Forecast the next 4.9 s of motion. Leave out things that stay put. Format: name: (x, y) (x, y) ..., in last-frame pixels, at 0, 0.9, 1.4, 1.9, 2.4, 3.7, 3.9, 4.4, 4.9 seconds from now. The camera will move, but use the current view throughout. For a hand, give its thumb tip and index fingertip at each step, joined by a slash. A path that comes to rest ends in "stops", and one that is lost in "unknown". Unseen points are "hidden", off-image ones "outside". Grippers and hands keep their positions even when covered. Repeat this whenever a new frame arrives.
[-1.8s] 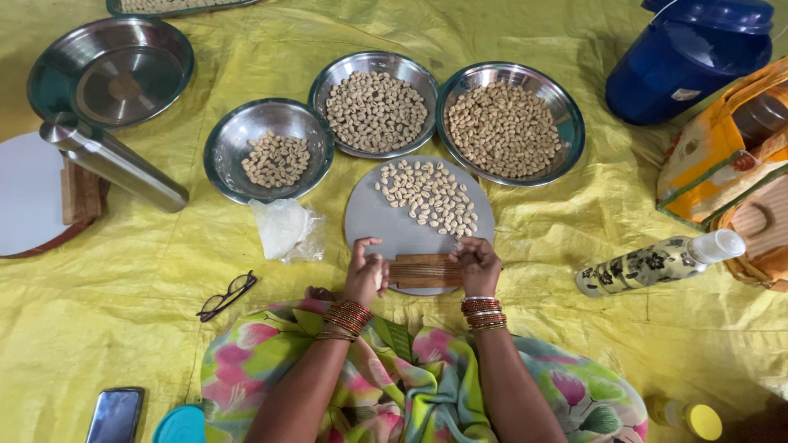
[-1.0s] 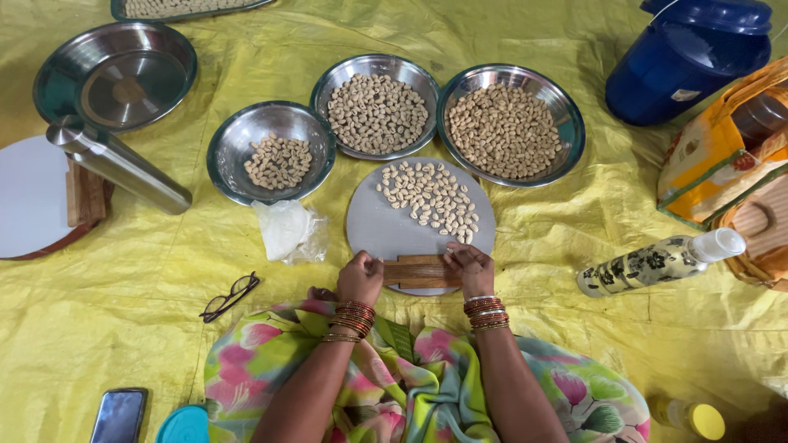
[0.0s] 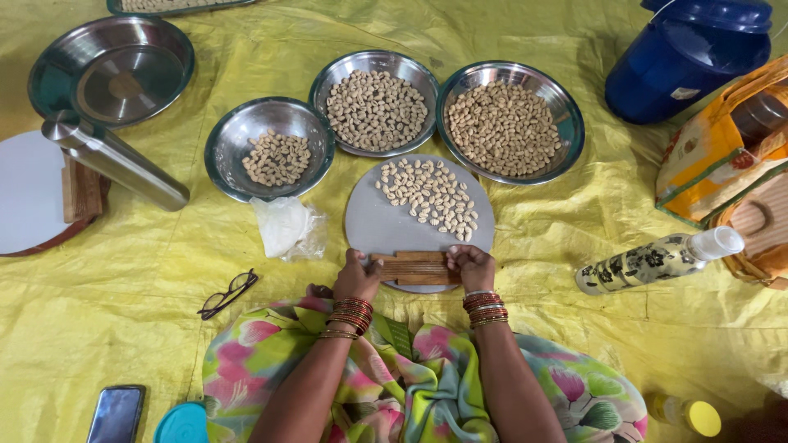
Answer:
small dough piece: hidden (450, 256) (431, 265) (428, 270) (429, 268) (441, 267) (436, 262) (430, 246) (425, 229)
left hand: (381, 262)/(361, 256) (394, 256)/(379, 272) (394, 255)/(383, 270) (397, 256)/(382, 270) (398, 255)/(385, 267) (395, 253)/(381, 270) (390, 250)/(378, 270) (384, 261)/(370, 270) (398, 268)/(395, 253)
right hand: (457, 251)/(452, 250) (454, 253)/(449, 245) (432, 265)/(430, 261) (430, 269)/(429, 263) (435, 268)/(433, 263) (454, 267)/(448, 266) (443, 265)/(442, 263) (470, 245)/(462, 247) (438, 255)/(433, 241)

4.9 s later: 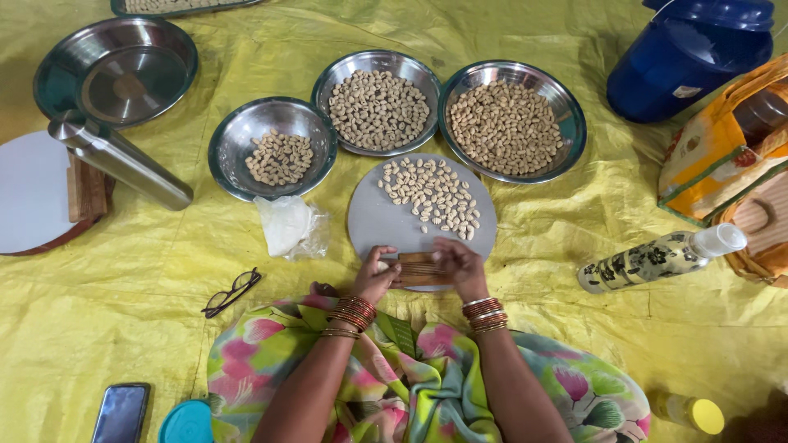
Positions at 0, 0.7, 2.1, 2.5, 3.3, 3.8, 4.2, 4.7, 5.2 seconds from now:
left hand: (398, 267)/(394, 252) (409, 266)/(418, 269) (390, 269)/(393, 262) (374, 258)/(382, 262) (381, 269)/(360, 258) (381, 265)/(363, 262) (397, 258)/(382, 276) (396, 257)/(381, 275) (398, 257)/(394, 262)
right hand: (438, 254)/(433, 239) (414, 278)/(408, 270) (452, 247)/(448, 245) (451, 246)/(450, 243) (449, 248)/(445, 247) (451, 250)/(447, 248) (448, 251)/(446, 251) (446, 255)/(440, 253) (438, 270)/(434, 263)

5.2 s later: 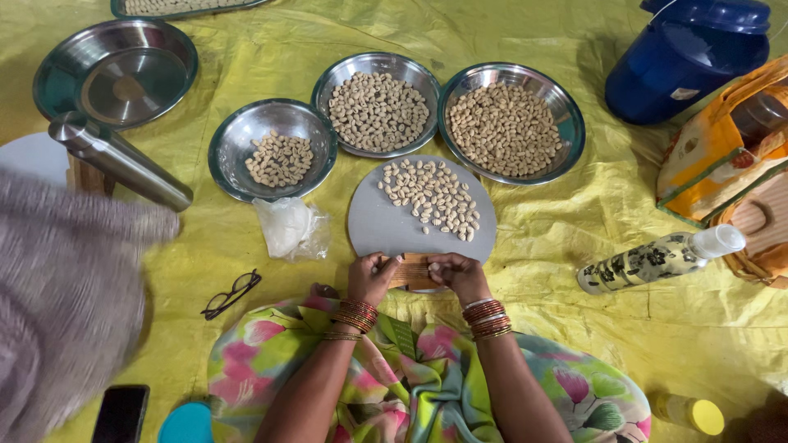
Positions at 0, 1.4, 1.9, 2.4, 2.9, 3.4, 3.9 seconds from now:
small dough piece: hidden (434, 270) (437, 268) (428, 267) (443, 271) (402, 220) (402, 220)
left hand: (399, 258)/(395, 263) (398, 260)/(392, 264) (397, 258)/(392, 263) (386, 249)/(374, 274) (376, 261)/(365, 272) (388, 273)/(386, 255) (405, 267)/(411, 253)
right hand: (439, 270)/(435, 264) (441, 271)/(440, 266) (446, 269)/(444, 268) (430, 268)/(434, 264) (448, 268)/(442, 265) (445, 247)/(438, 233) (407, 282)/(403, 265)

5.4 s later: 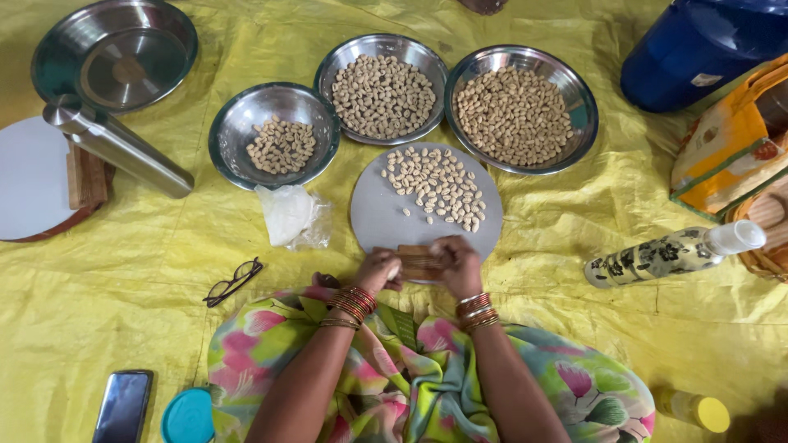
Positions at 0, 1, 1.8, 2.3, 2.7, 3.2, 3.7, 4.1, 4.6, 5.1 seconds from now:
small dough piece: hidden (466, 233) (464, 234) (460, 238) (458, 241) (454, 244) (432, 255) (421, 261) (422, 263) (429, 263)
left hand: (399, 260)/(403, 265) (379, 256)/(386, 259) (387, 251)/(382, 260) (376, 251)/(368, 254) (374, 256)/(367, 256) (393, 244)/(380, 260) (391, 245)/(374, 261) stops
right hand: (439, 250)/(435, 243) (468, 237)/(466, 227) (465, 235)/(459, 237) (457, 243)/(452, 239) (451, 245)/(449, 240) (451, 244)/(450, 238) (436, 257)/(431, 249) (423, 263)/(422, 258) (427, 264)/(426, 261) (434, 264)/(433, 261)

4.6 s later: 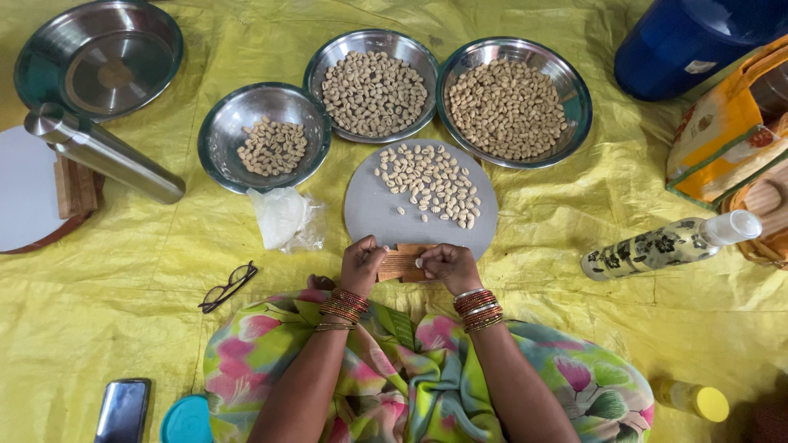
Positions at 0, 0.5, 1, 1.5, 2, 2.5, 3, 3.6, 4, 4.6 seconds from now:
small dough piece: (419, 262) (425, 261) (430, 260) (431, 261) (441, 247) (452, 233) (407, 223) stops
small dough piece: hidden hidden hidden hidden hidden hidden hidden (405, 257) (404, 260) (466, 234)
lump of pale dough: hidden hidden hidden hidden hidden hidden (390, 259) (404, 276) (402, 276) hidden
left hand: (386, 248)/(368, 261) (386, 249)/(368, 262) (385, 249)/(367, 262) (381, 241)/(365, 261) (370, 236)/(367, 260) (374, 250)/(362, 251) (406, 259)/(407, 237) (404, 257)/(415, 266) (405, 256)/(415, 269) (400, 266)/(400, 250)
right hand: (423, 263)/(422, 259) (431, 262)/(430, 259) (437, 262)/(438, 262) (444, 256)/(438, 256) (440, 262)/(439, 256) (455, 233)/(453, 219) (408, 271)/(400, 250) (417, 268)/(411, 258) (418, 274)/(412, 257) (468, 237)/(466, 227)

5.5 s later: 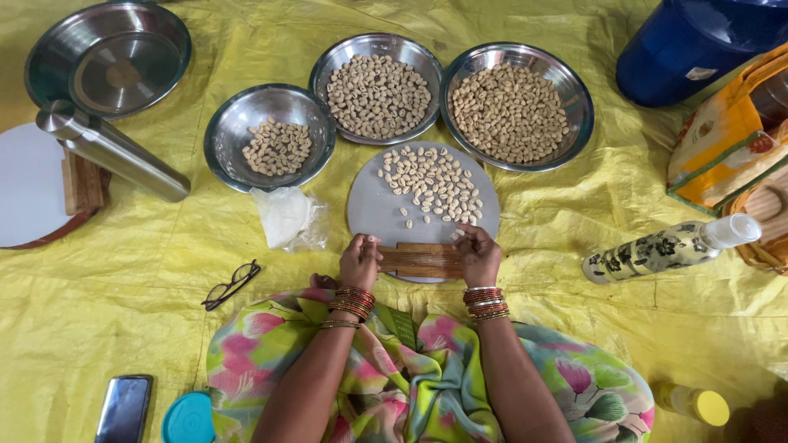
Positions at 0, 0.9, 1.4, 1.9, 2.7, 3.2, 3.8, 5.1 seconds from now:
small dough piece: (458, 234) (451, 238) (450, 244) (416, 257) (408, 256) (428, 245) stops
left hand: (372, 238)/(379, 244) (379, 240)/(383, 248) (382, 242)/(382, 250) (407, 257)/(407, 259) (404, 255)/(405, 259) (395, 249)/(397, 253) (372, 247)/(373, 250) (380, 241)/(362, 233)
right hand: (461, 239)/(457, 227) (461, 250)/(451, 237) (452, 244)/(447, 237) (423, 257)/(418, 248) (412, 261)/(415, 254) (429, 250)/(430, 238) stops

